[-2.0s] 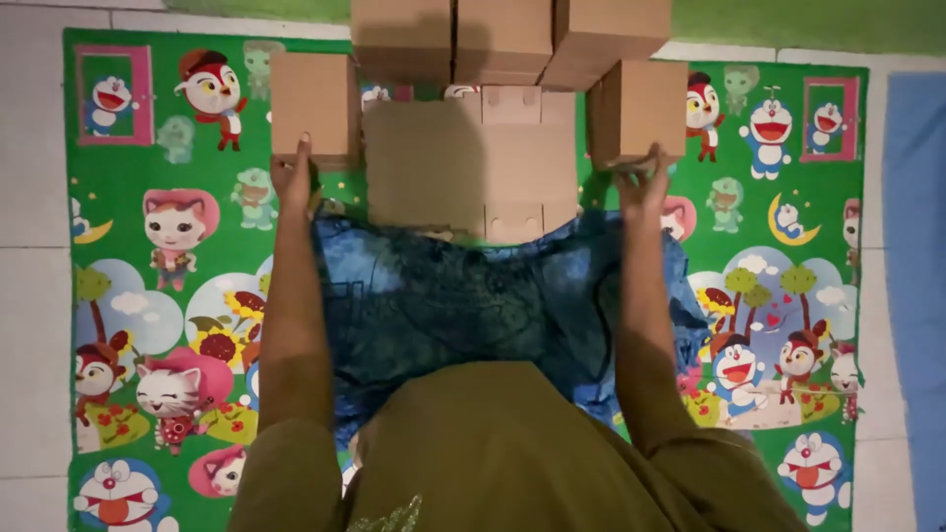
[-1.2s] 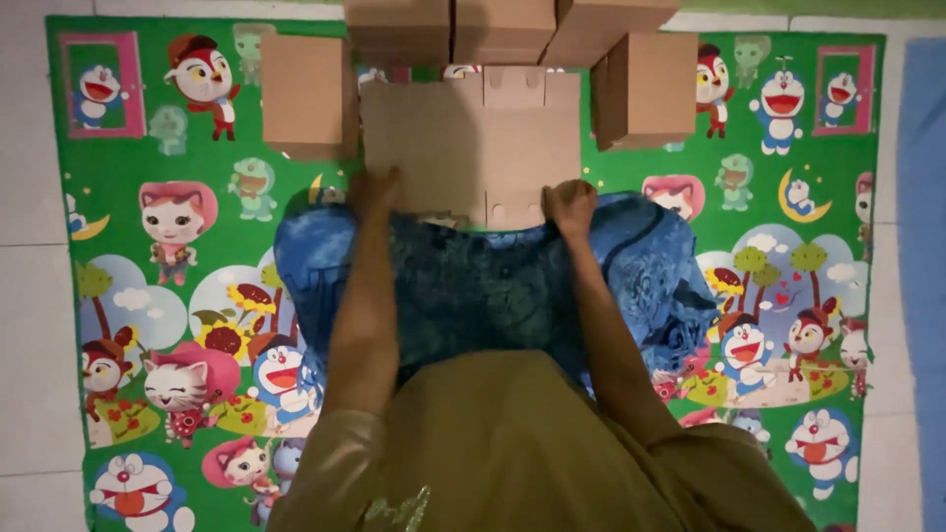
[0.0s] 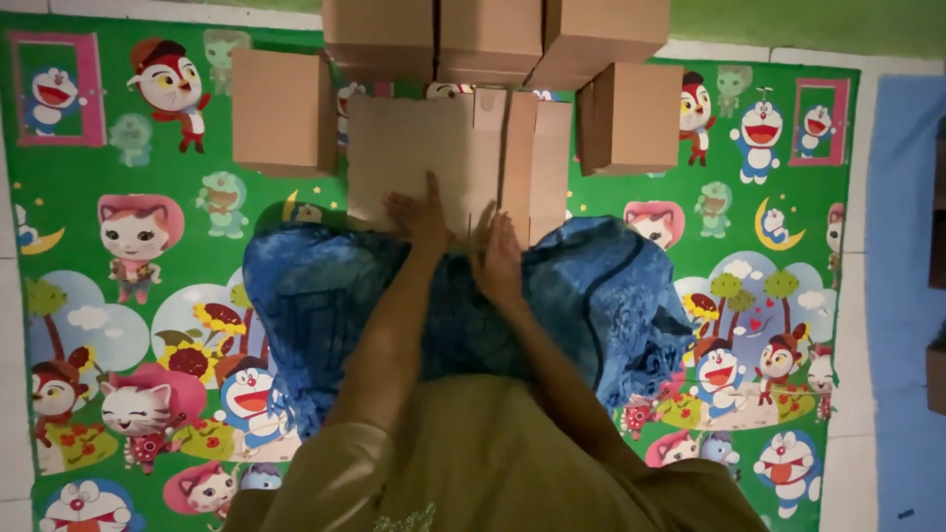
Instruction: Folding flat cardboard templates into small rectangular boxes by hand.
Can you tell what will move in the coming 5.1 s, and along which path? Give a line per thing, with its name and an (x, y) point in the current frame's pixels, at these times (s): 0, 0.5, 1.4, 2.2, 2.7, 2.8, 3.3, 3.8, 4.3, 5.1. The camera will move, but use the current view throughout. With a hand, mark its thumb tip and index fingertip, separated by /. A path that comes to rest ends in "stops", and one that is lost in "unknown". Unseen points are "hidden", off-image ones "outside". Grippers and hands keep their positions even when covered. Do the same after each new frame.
brown cardboard box template: (449, 166) (438, 181) (436, 180) (447, 154) (448, 168) (451, 176) (450, 152) (448, 153) (443, 165) (438, 163)
left hand: (454, 239)/(426, 172) (431, 175)/(381, 194) (429, 222)/(412, 197) (429, 203)/(415, 179) (415, 215)/(416, 182) (418, 230)/(420, 195) (418, 197)/(420, 183) (419, 196)/(421, 175) (425, 227)/(414, 180) (430, 195)/(423, 187)
right hand: (470, 251)/(494, 211) (497, 139)/(500, 104) (489, 222)/(509, 171) (415, 219)/(416, 184) (444, 276)/(450, 237) (451, 273)/(448, 243) (430, 176)/(435, 143) (441, 129)/(428, 96) (431, 253)/(410, 239) (504, 211)/(513, 167)

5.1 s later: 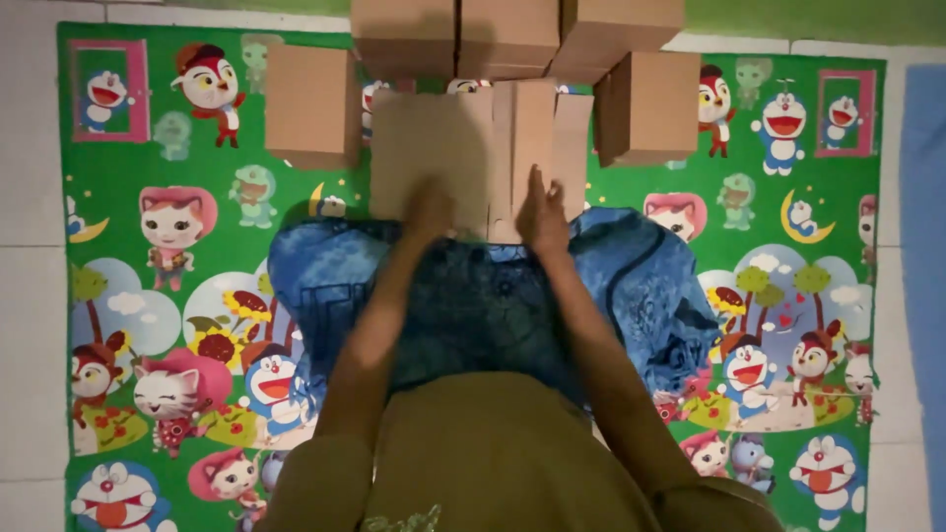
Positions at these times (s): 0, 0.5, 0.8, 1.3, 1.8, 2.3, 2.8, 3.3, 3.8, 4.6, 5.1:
brown cardboard box template: (463, 163) (464, 161) (469, 159) (471, 152) (472, 152) (507, 155) (511, 154) (512, 152) (511, 143) (482, 144) (479, 152)
left hand: (454, 195)/(447, 188) (433, 210)/(385, 178) (439, 166)/(411, 144) (444, 157)/(416, 129) (403, 167)/(403, 169) (491, 171)/(486, 154) (518, 160)/(519, 127) (503, 174)/(497, 147) (490, 228)/(473, 200) (495, 209)/(491, 175) (510, 200)/(511, 186)
right hand: (527, 209)/(537, 164) (525, 197)/(533, 174) (526, 200)/(535, 175) (529, 192)/(538, 165) (535, 185)/(543, 163) (534, 182)/(541, 156) (527, 211)/(521, 167) (529, 217)/(522, 165) (530, 185)/(527, 156) (519, 219)/(543, 169) (573, 202)/(564, 231)

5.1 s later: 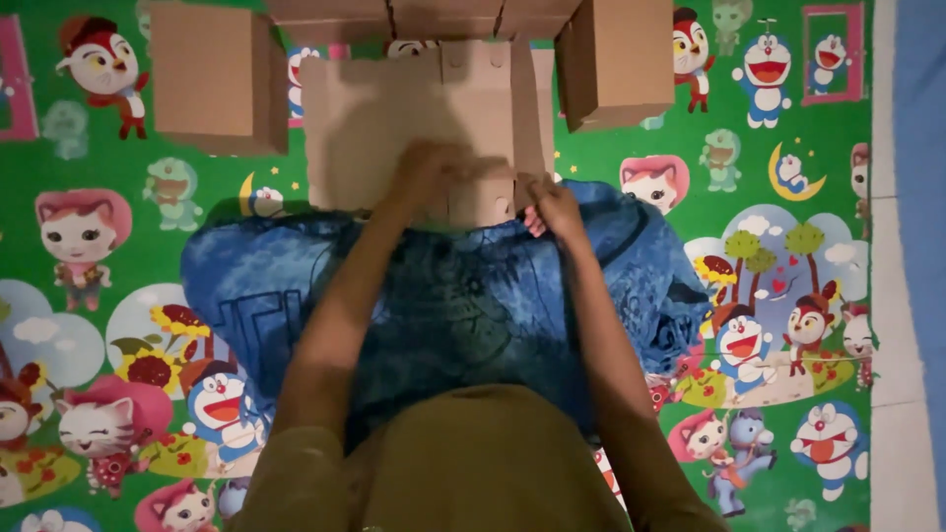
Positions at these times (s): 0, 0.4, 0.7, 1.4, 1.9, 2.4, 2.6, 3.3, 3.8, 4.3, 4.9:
brown cardboard box template: (424, 130) (416, 136) (428, 127) (433, 116) (436, 112) (434, 116) (437, 117) (436, 112) (437, 116) (436, 110) (438, 109)
left hand: (462, 180)/(463, 165) (470, 143)/(459, 148) (464, 192)/(481, 148) (481, 188)/(486, 158) (441, 198)/(455, 168) (430, 172)/(432, 167) (416, 162)/(412, 126) (396, 191)/(423, 156) (382, 177)/(379, 141) (380, 155)/(378, 132) (332, 185)/(360, 145)
right hand: (532, 176)/(526, 207) (534, 177)/(519, 169) (523, 182)/(515, 164) (516, 184)/(520, 151) (499, 207)/(499, 160) (501, 216)/(499, 161) (496, 219)/(501, 161) (464, 217)/(449, 164) (464, 220)/(448, 172) (441, 207)/(436, 164) (407, 196)/(396, 158)

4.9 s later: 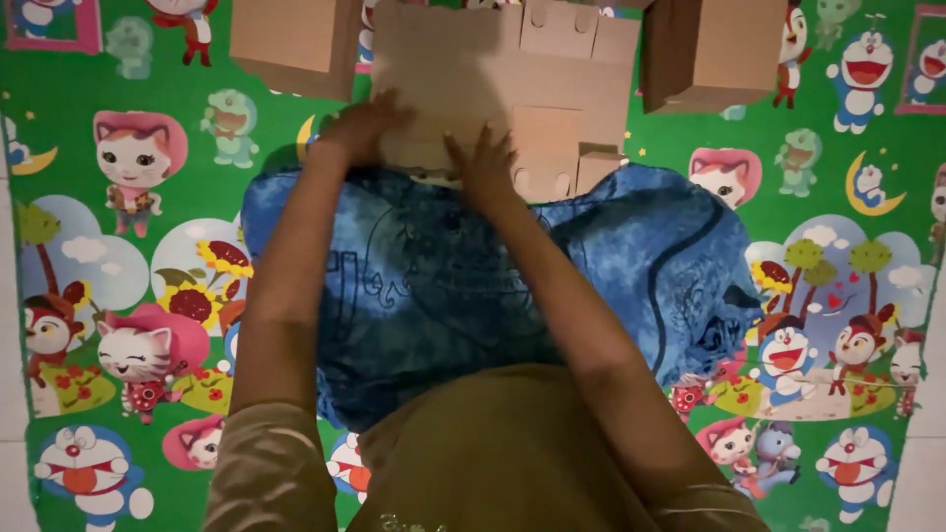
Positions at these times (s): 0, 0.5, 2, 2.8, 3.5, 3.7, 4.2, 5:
brown cardboard box template: (500, 83) (498, 85) (509, 74) (484, 115) (500, 69) (500, 63) (502, 71) (507, 77)
left hand: (377, 150)/(412, 112) (383, 153)/(412, 113) (421, 104)/(406, 108) (524, 35)/(557, 24) (539, 50)/(578, 10) (549, 57)/(575, 33) (550, 118)/(566, 81) (557, 112)/(559, 96)
right hand: (453, 172)/(448, 130) (459, 187)/(446, 137) (405, 143)/(427, 114) (590, 75)/(606, 46) (609, 87)/(605, 68) (591, 104)/(598, 64) (593, 96)/(582, 59) (564, 117)/(558, 42)

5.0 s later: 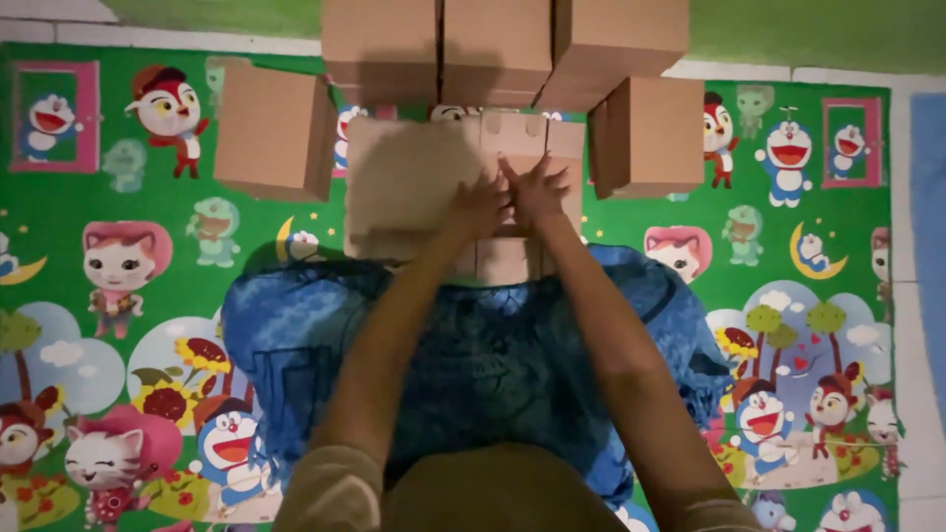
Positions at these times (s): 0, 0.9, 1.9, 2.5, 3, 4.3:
brown cardboard box template: (464, 182) (462, 209) (463, 204) (470, 187) (460, 203) (486, 215)
left hand: (510, 207)/(511, 194) (456, 208)/(451, 176) (472, 221)/(452, 181) (435, 183)/(437, 151) (380, 175)/(366, 140) (412, 219)/(397, 188)
right hand: (516, 210)/(504, 153) (517, 215)/(494, 183) (493, 221)/(491, 176) (470, 212)/(465, 161) (474, 208)/(458, 170) (415, 189)/(448, 175)

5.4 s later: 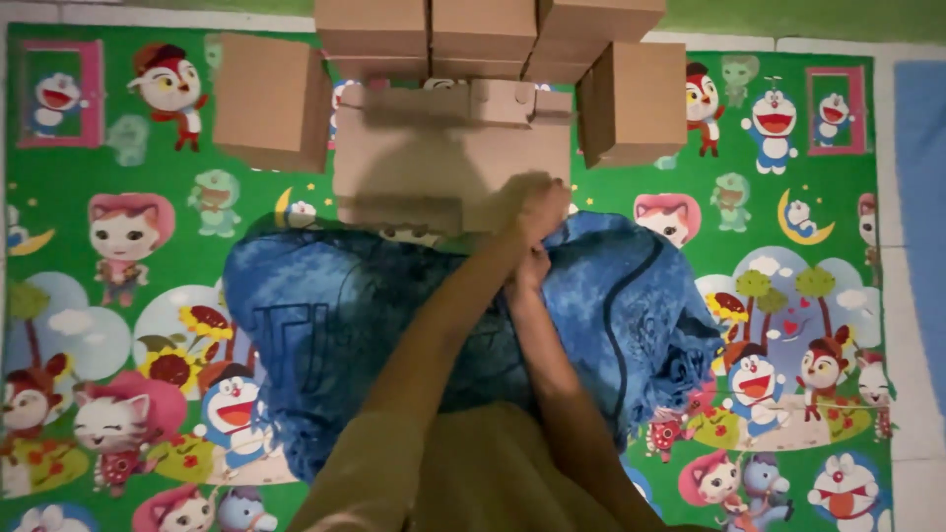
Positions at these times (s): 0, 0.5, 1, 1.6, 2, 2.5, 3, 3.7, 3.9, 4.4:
brown cardboard box template: (454, 160) (454, 199) (442, 242) (434, 250) (437, 249) (431, 231) (432, 244) (429, 252) (427, 255) (439, 255)
left hand: (560, 216)/(558, 208) (490, 249)/(480, 245) (471, 274)/(465, 274) (480, 279)/(468, 276) (487, 283)/(470, 282) (476, 282)/(457, 266) (464, 281)/(459, 280) (467, 289)/(464, 283) (470, 299)/(464, 298) (475, 297)/(479, 291)
right hand: (519, 237)/(525, 236) (523, 242)/(530, 237) (501, 266)/(510, 265) (481, 268)/(502, 265) (491, 276)/(515, 266) (475, 277)/(480, 284) (480, 290)/(487, 295) (490, 301)/(498, 302) (484, 310)/(495, 312) (464, 328)/(489, 314)

